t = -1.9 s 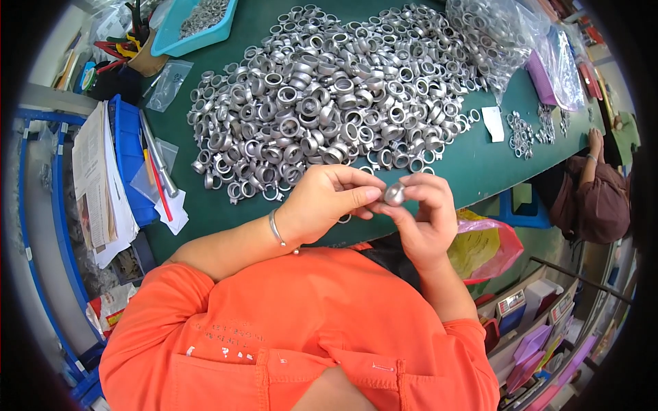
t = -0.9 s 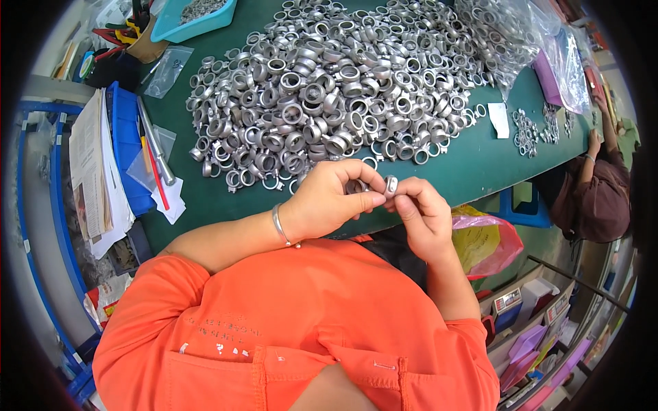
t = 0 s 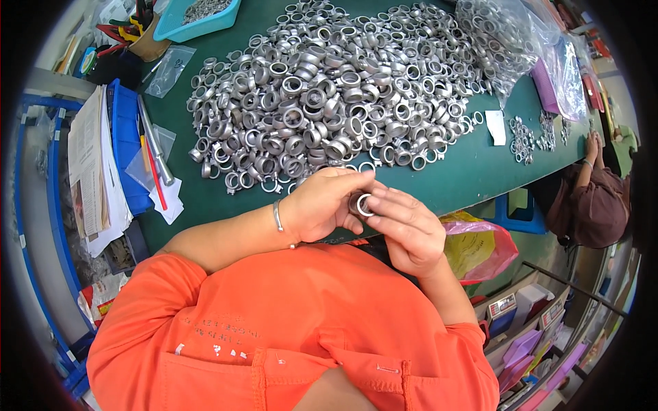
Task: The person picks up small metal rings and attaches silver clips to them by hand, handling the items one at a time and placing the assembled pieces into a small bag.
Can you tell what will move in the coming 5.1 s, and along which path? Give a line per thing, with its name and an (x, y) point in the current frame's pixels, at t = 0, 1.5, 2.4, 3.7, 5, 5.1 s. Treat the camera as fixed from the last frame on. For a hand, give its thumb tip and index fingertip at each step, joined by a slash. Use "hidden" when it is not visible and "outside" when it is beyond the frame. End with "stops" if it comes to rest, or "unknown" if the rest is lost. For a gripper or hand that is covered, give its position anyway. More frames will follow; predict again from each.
silver metal ring: (365, 204) (368, 183) (354, 190) hidden hidden hidden
silver metal ring: (418, 162) (411, 173) (395, 190) (393, 187) (351, 185) (352, 186)
silver metal ring: hidden hidden hidden (391, 155) (389, 183) (386, 186)
left hand: (371, 175)/(382, 190) (365, 167)/(383, 164) (382, 198)/(382, 194) (379, 196)/(382, 193) (377, 190)/(377, 187) (374, 194)/(375, 191)
right hand: (387, 221)/(376, 217) (409, 184)/(409, 175) (412, 177)/(390, 174) (402, 193)/(407, 186) (387, 197)/(390, 193) (387, 198)/(389, 195)

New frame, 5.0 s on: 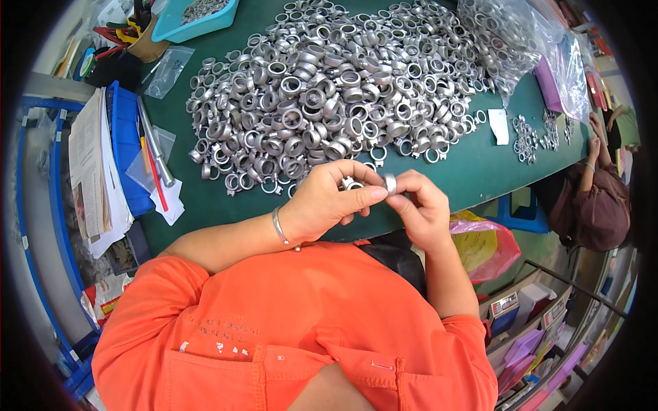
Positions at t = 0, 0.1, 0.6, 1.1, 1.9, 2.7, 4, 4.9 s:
silver metal ring: (390, 184) (386, 187) (394, 190) (375, 191) (355, 200) (342, 192) hidden hidden
silver metal ring: hidden hidden hidden hidden (400, 178) (385, 185) hidden hidden
left hand: (378, 192)/(378, 188) (375, 195)/(375, 191) (375, 205)/(379, 197) (368, 206)/(365, 202) (357, 174)/(364, 172) (374, 197)/(377, 194) (397, 218)/(410, 208) (354, 188)/(361, 178)
right hand: (388, 198)/(391, 194) (387, 199)/(389, 196) (388, 204)/(411, 175) (393, 188)/(395, 177) (390, 188)/(416, 170) (384, 199)/(390, 190) (431, 195)/(419, 193) (391, 186)/(395, 179)

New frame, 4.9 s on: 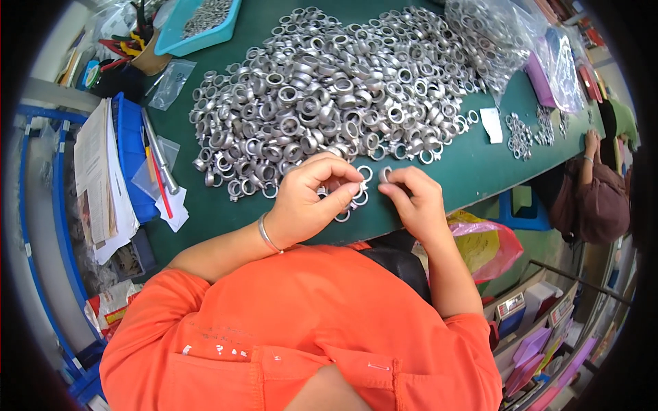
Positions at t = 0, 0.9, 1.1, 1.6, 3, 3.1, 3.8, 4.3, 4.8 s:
silver metal ring: (387, 176) (345, 203) hidden hidden hidden hidden hidden hidden hidden
silver metal ring: hidden hidden (421, 157) (377, 182) (359, 185) (359, 187) (361, 189) (351, 175) (360, 179)
left hand: (350, 189)/(357, 180) (358, 180)/(364, 192) (368, 188)/(367, 194) (370, 196)/(369, 190) (352, 183)/(360, 179) (352, 185)/(357, 175) (350, 187)/(353, 178) (340, 174)/(346, 156) (355, 190)/(355, 177)
right hand: (387, 188)/(390, 181) (397, 174)/(403, 166) (408, 157)/(421, 152) (374, 195)/(387, 171) (361, 200)/(367, 189) (359, 198)/(366, 186) (364, 198)/(369, 190) (354, 191)/(357, 177) (368, 185)/(367, 174)

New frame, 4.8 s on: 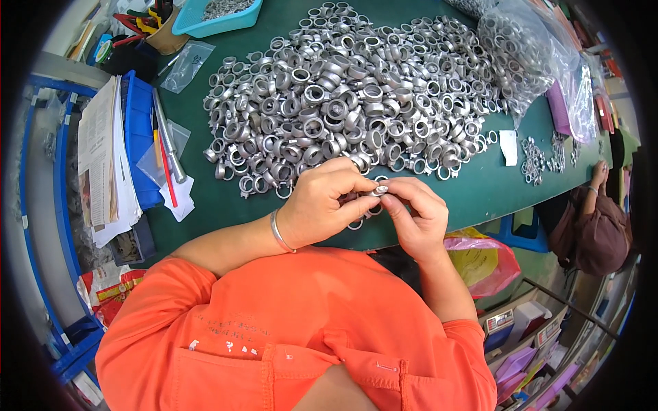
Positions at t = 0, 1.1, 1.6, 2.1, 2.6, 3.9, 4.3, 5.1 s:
silver metal ring: hidden (392, 166) (384, 188) (385, 193) (328, 184) (307, 179) hidden hidden
silver metal ring: hidden hidden hidden hidden (375, 143) (405, 200) (400, 202) (390, 205)
silver metal ring: hidden hidden hidden hidden hidden hidden (351, 170) (368, 196)
left hand: (372, 200)/(374, 187) (359, 184)/(355, 186) (372, 203)/(377, 196) (373, 203)/(374, 191) (342, 185)/(343, 195) (324, 188)/(323, 180) (340, 187)/(340, 185) (352, 207)/(352, 200)
right hand: (385, 196)/(386, 185) (390, 176)/(390, 170) (392, 196)/(394, 179) (382, 202)/(395, 194) (378, 154)/(381, 150) (406, 193)/(409, 169) (358, 174)/(362, 158) (368, 207)/(372, 180)

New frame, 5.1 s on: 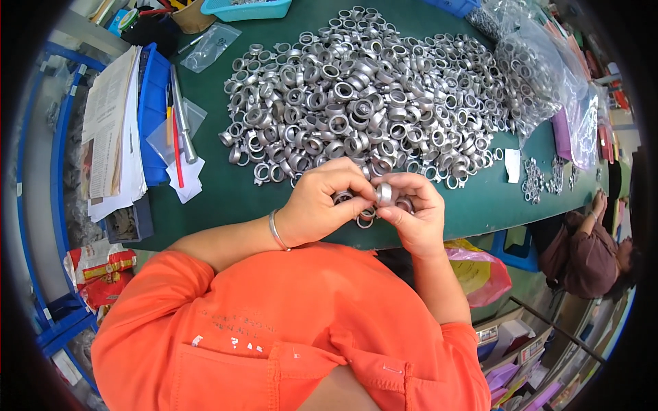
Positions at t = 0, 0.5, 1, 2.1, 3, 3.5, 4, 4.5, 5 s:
silver metal ring: hidden (385, 164) (385, 185) hidden hidden hidden hidden hidden hidden
silver metal ring: hidden hidden hidden (391, 155) (389, 192) (376, 186) (379, 188) (381, 196) hidden
left hand: (367, 204)/(368, 197) (357, 188)/(350, 182) (375, 192)/(377, 186) (366, 190)/(360, 181) (374, 202)/(379, 192) (366, 194)/(372, 178) (367, 195)/(372, 182) (372, 200)/(382, 186) (369, 190)/(362, 189)
right hand: (383, 205)/(390, 180) (389, 173)/(394, 167) (384, 195)/(389, 190) (390, 163)/(395, 158) (382, 205)/(391, 178) (409, 185)/(413, 178) (390, 185)/(393, 176) (390, 200)/(392, 192) (390, 182)/(394, 177)

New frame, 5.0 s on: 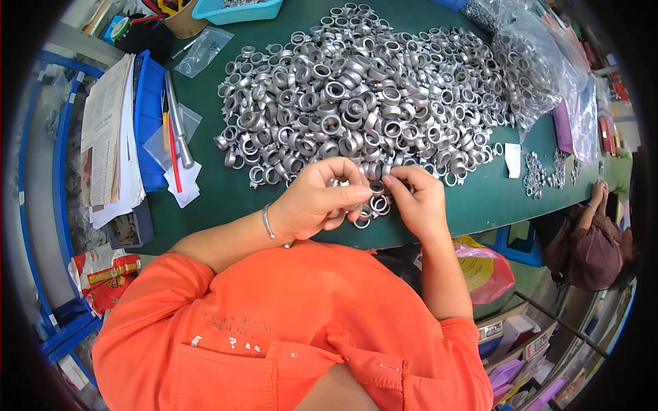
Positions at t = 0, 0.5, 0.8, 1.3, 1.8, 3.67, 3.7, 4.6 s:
silver metal ring: (386, 173) (385, 193) (388, 189) hidden hidden hidden hidden hidden
silver metal ring: hidden hidden hidden hidden hidden (376, 191) (378, 193) (363, 202)
handful of silver rings: hidden (401, 211) (407, 192) (478, 243) hidden hidden hidden hidden
left hand: (363, 191)/(356, 190) (371, 207)/(375, 199) (364, 181)/(359, 165) (366, 171)/(370, 167) (348, 155)/(352, 147) (367, 196)/(367, 195) (370, 197)/(370, 195) (355, 182)/(374, 192)
right hand: (386, 181)/(390, 176) (399, 187)/(396, 179) (394, 198)/(391, 176) (496, 236)/(492, 228) (486, 259)/(489, 258) (383, 199)/(384, 192) (384, 200)/(384, 196) (363, 229)/(374, 214)

